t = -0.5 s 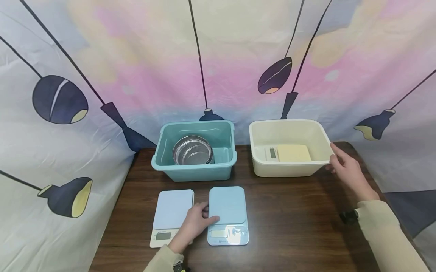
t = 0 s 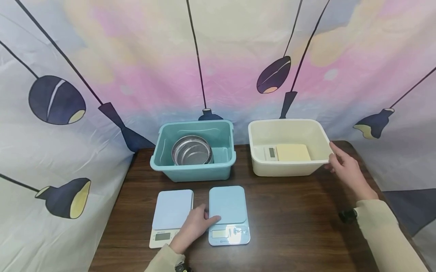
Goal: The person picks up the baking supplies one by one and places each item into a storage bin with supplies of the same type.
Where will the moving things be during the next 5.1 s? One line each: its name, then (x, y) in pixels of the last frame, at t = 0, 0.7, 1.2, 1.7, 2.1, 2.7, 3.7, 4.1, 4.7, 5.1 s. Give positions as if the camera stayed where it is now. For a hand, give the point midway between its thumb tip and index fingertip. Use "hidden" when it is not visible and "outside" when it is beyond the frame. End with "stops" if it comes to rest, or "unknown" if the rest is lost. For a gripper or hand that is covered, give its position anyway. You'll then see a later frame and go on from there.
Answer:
light blue kitchen scale: (228, 215) (230, 212) (233, 210) (233, 209) (233, 210) (236, 212) (239, 207) (242, 200) (248, 193) (254, 183)
left hand: (210, 217) (211, 211) (213, 215) (210, 214) (208, 214) (208, 214) (209, 206) (211, 199) (217, 191) (222, 181)

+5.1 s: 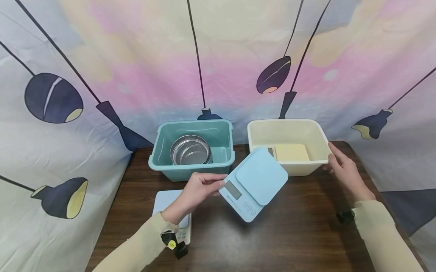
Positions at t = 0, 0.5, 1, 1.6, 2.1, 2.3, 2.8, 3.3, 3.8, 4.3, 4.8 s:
light blue kitchen scale: (253, 184) (259, 169) (261, 155) (270, 140) (277, 131) (280, 131) (283, 132) (289, 142) (292, 145) (293, 150) (290, 153)
left hand: (221, 181) (226, 164) (230, 149) (240, 132) (249, 121) (254, 120) (259, 120) (269, 126) (272, 129) (271, 135) (269, 135)

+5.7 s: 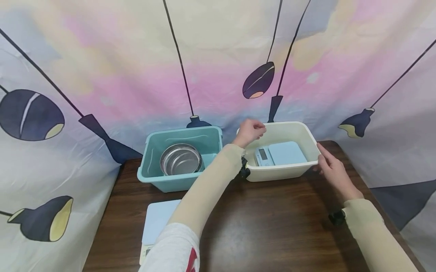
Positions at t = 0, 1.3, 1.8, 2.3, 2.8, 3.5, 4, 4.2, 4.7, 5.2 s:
left hand: (261, 128) (243, 142) (230, 155) (208, 163) (187, 171) (147, 176) (132, 188) (130, 196) (129, 209) (132, 224)

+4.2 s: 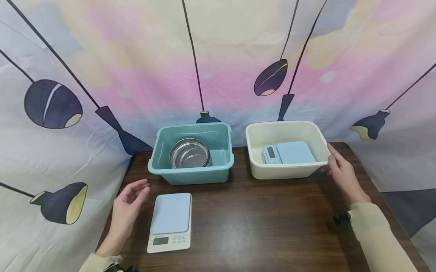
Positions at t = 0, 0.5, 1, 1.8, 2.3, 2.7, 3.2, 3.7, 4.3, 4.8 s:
left hand: (141, 185) (139, 198) (141, 213) (148, 228) (146, 236) (146, 232) (147, 231) (149, 230) (149, 227) (147, 233)

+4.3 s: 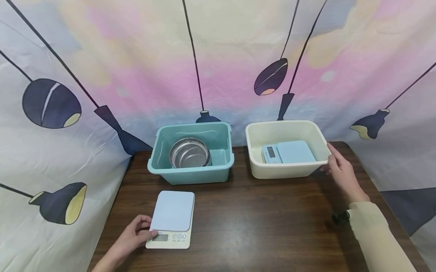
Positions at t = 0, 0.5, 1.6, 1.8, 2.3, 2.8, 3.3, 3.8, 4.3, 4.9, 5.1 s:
white kitchen scale with lavender top: (172, 219) (173, 219) (180, 215) (183, 216) (193, 216) (206, 214) (220, 213) (235, 212) (249, 203) (262, 179) (265, 170)
left hand: (149, 226) (147, 233) (151, 223) (155, 223) (165, 221) (178, 217) (192, 214) (206, 211) (220, 201) (231, 177) (233, 168)

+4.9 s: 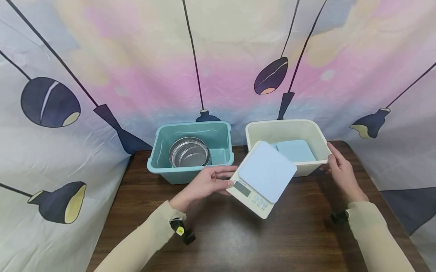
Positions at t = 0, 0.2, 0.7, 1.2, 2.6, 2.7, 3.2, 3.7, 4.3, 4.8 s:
white kitchen scale with lavender top: (262, 178) (265, 170) (272, 149) (278, 133) (285, 140) (285, 140) (287, 142) (291, 144) (293, 146) (292, 149)
left hand: (230, 176) (233, 168) (239, 147) (247, 127) (264, 124) (264, 125) (265, 125) (269, 127) (268, 129) (269, 131)

